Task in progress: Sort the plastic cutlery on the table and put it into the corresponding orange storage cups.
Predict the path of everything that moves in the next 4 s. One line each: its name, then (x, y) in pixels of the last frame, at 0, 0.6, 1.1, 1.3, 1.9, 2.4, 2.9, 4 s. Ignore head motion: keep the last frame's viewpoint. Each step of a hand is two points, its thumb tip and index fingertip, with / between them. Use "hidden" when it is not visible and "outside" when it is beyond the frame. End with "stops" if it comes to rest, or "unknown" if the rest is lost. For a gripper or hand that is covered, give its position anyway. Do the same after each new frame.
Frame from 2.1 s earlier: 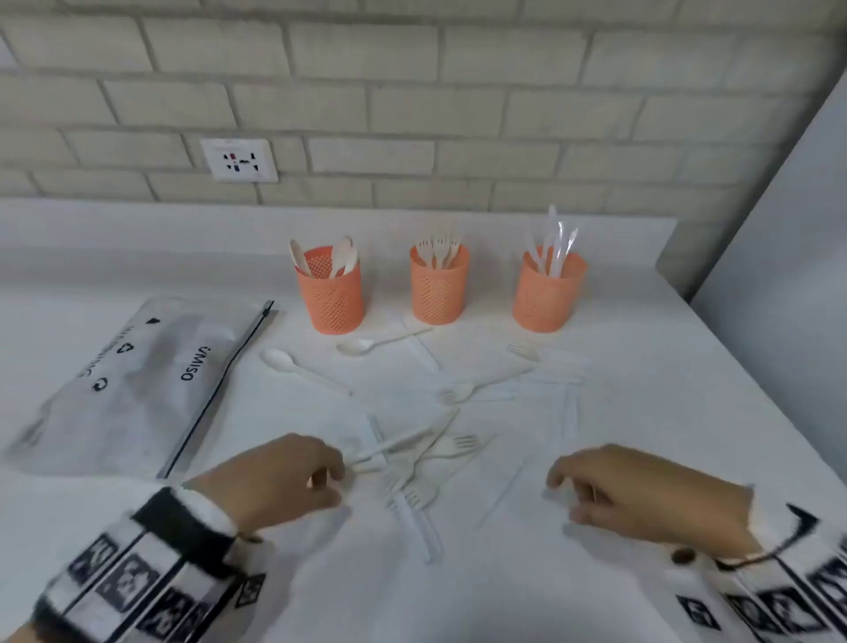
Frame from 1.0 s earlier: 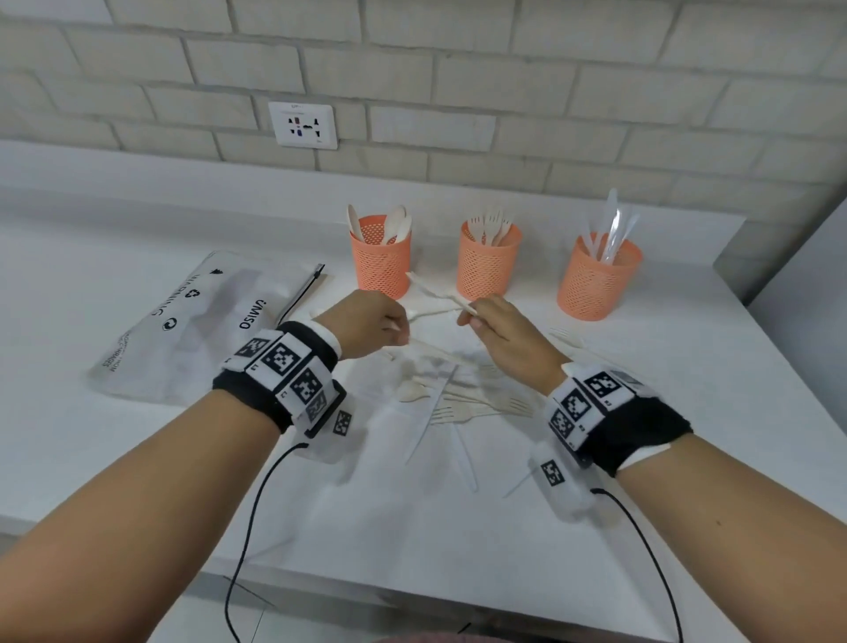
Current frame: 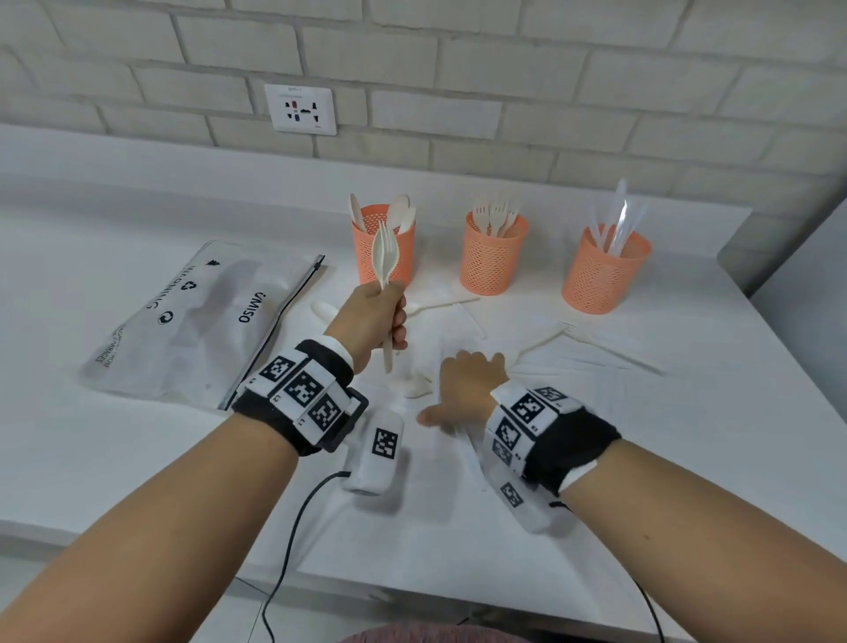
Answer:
bunch of mixed white plastic cutlery: (385, 281) (383, 283) (438, 280) (457, 281) (485, 305) (490, 299) (462, 276) (524, 311)
white plastic knife: (534, 472) (534, 472) (534, 472) (534, 472) (534, 472) (563, 470) (546, 458) (552, 310)
left hand: (402, 280)/(402, 303) (400, 282)/(399, 306) (457, 259)/(458, 277) (464, 267)/(475, 277) (498, 280)/(499, 291) (507, 274)/(502, 286) (481, 250)/(474, 264) (566, 339)/(543, 324)
right hand: (421, 411)/(453, 392) (458, 362)/(454, 354) (428, 314)/(424, 284) (448, 320)/(447, 296) (621, 409)/(653, 428) (596, 441)/(576, 416) (589, 430)/(583, 423) (591, 291)/(569, 268)

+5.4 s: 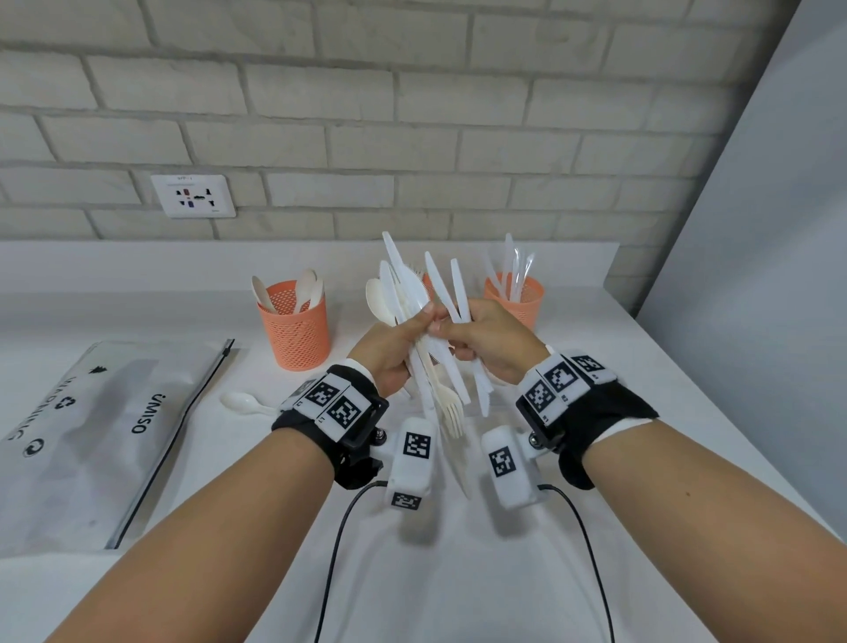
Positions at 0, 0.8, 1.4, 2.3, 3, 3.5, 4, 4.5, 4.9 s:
bunch of mixed white plastic cutlery: (417, 331) (408, 324) (408, 312) (401, 305) (389, 309) (405, 285) (407, 285) (364, 266) (388, 293)
bunch of white plastic knives: (457, 308) (477, 285) (458, 261) (428, 222) (431, 227) (536, 195) (501, 265) stops
left hand: (432, 304)/(451, 314) (422, 305)/(426, 302) (416, 289)/(431, 288) (424, 285)/(422, 299) (409, 281)/(415, 301) (418, 244)/(418, 260) (412, 247)/(415, 257) (352, 226)/(357, 234) (385, 254)/(392, 262)
right hand: (430, 323)/(424, 320) (468, 256)/(463, 284) (437, 311)/(428, 306) (438, 259)/(429, 262) (454, 248)/(462, 232) (525, 203)/(519, 203) (511, 247)/(507, 226) (430, 358)/(422, 371) (415, 280)/(400, 309)

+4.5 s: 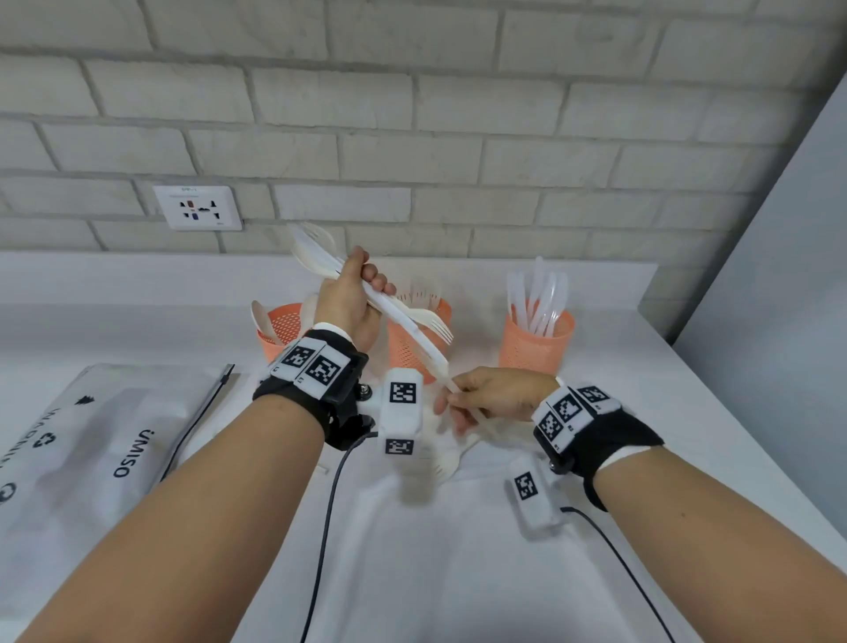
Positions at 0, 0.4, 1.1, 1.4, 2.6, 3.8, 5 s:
bunch of mixed white plastic cutlery: (375, 296) (401, 328) (391, 321) (399, 325) (387, 333) (423, 334) (403, 331)
pair of white plastic knives: hidden hidden hidden hidden (389, 322) (581, 219) hidden
left hand: (363, 250)/(368, 261) (399, 283)/(406, 294) (382, 280)/(414, 286) (391, 280)/(421, 287) (381, 284)/(404, 316) (426, 291)/(435, 295) (405, 295)/(423, 289)
right hand: (446, 400)/(437, 415) (432, 314)/(414, 346) (396, 330)/(399, 331) (399, 322)/(404, 335) (385, 376)/(396, 354) (562, 246)/(554, 235) (409, 333)/(405, 311)

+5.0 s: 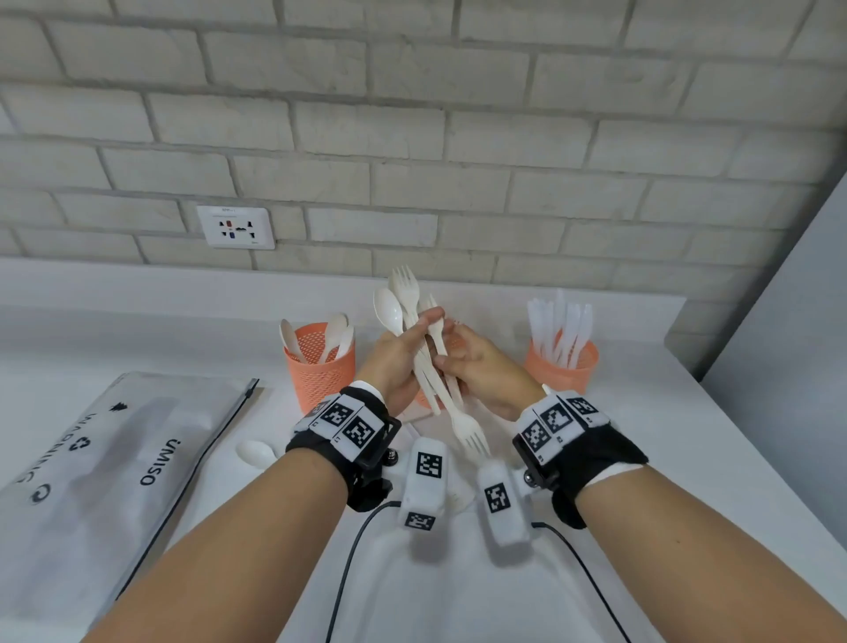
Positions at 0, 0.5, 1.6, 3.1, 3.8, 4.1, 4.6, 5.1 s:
bunch of mixed white plastic cutlery: (426, 355) (362, 322) (380, 340) hidden hidden hidden (368, 406) (397, 441)
white plastic spoon: (259, 455) (259, 455) hidden hidden (309, 470) (316, 462) (329, 446) hidden
white plastic spoon: hidden (374, 431) (374, 431) (374, 431) (332, 435) (346, 441) (358, 426) hidden
bunch of cream plastic forks: hidden (440, 387) (449, 307) (435, 335) (435, 335) (435, 335) (435, 335) hidden
left hand: (430, 320)/(448, 315) (368, 304)/(388, 306) (398, 332)/(420, 341) (345, 383)/(285, 331) (283, 452)/(272, 448) (292, 487)/(298, 485) (368, 398)/(359, 431) (409, 434)/(412, 438)
right hand: (432, 357)/(428, 335) (414, 366)/(415, 389) (438, 293)/(432, 298) (329, 291)/(322, 312) (366, 423)/(375, 418) (404, 438)/(404, 435) (384, 445)/(385, 461) (548, 460)/(537, 432)

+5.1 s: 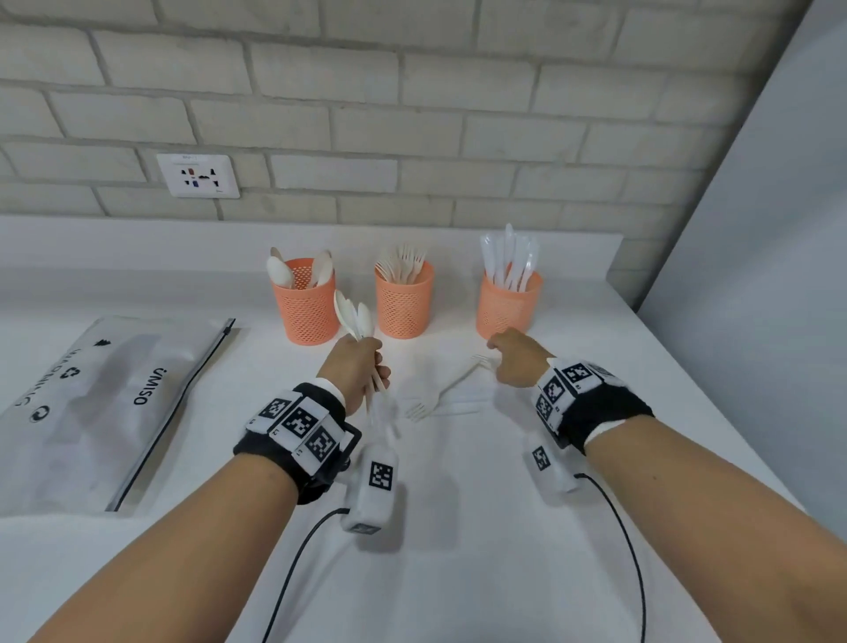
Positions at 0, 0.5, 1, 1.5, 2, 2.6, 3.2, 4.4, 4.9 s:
bunch of mixed white plastic cutlery: (365, 351) (370, 358) (374, 364) (379, 343) (306, 333) (276, 339) (299, 331) (367, 306) (386, 306)
cream plastic fork: (442, 391) (442, 391) (442, 391) hidden hidden (363, 430) (360, 326) hidden hidden
bunch of white plastic knives: (457, 402) (457, 402) (456, 382) (402, 305) hidden hidden hidden (405, 298) (433, 265)
left hand: (376, 346)/(377, 347) (384, 352)/(384, 351) (386, 357)/(388, 359) (420, 322)/(413, 342) (323, 306)/(353, 318) (310, 323)/(298, 337) (339, 311)/(322, 327) (392, 295)/(396, 312) (404, 317)/(411, 310)
right hand: (497, 366)/(489, 347) (476, 405)/(486, 373) (490, 400)/(496, 394) (415, 347)/(405, 341) (329, 370)/(316, 346) (417, 411)/(407, 399) (399, 362)/(403, 358) (397, 306)/(383, 316) (415, 247)/(409, 267)

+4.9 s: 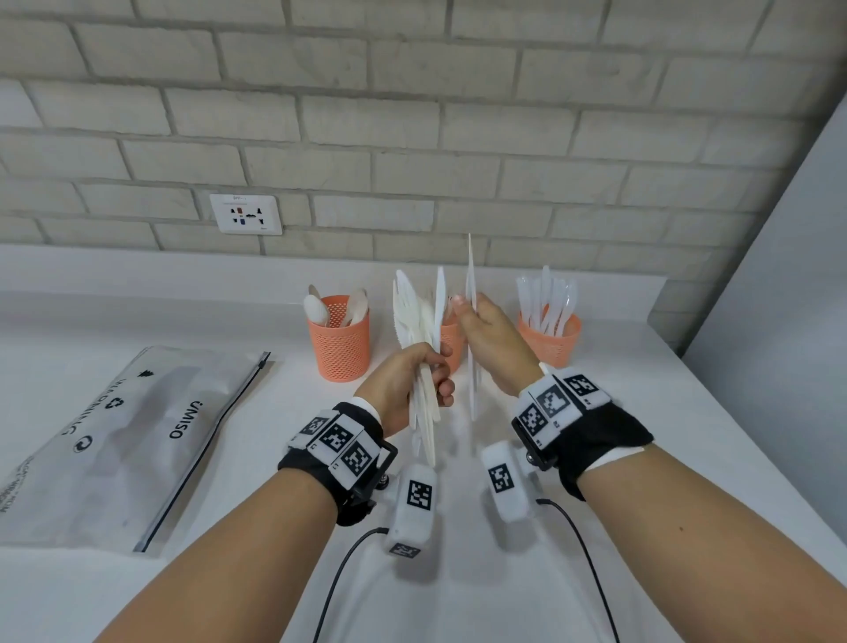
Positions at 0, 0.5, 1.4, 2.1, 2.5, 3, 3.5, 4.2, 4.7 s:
bunch of mixed white plastic cutlery: (421, 351) (422, 360) (435, 331) (448, 329) (415, 306) (399, 301) (411, 310) (391, 302) (457, 338)
bunch of white plastic knives: (471, 312) (515, 249) (593, 234) (563, 274) (546, 297) (546, 297) (546, 297) (546, 297) hidden
pair of white plastic knives: hidden hidden hidden hidden hidden (452, 313) (464, 348) (502, 326) (580, 240)
left hand: (439, 364)/(447, 357) (452, 371)/(455, 357) (458, 335)/(455, 329) (459, 322)/(459, 303) (427, 295)/(427, 282) (418, 295)/(430, 284) (426, 301)/(432, 297) (396, 290)/(403, 284) (471, 327)/(481, 315)
right hand: (453, 293)/(445, 311) (505, 230)/(498, 229) (599, 207)/(599, 201) (497, 282)/(497, 268) (451, 345)/(437, 354) (434, 352)/(428, 371) (453, 353)/(441, 359) (519, 348)/(516, 359) (568, 252)/(559, 251)

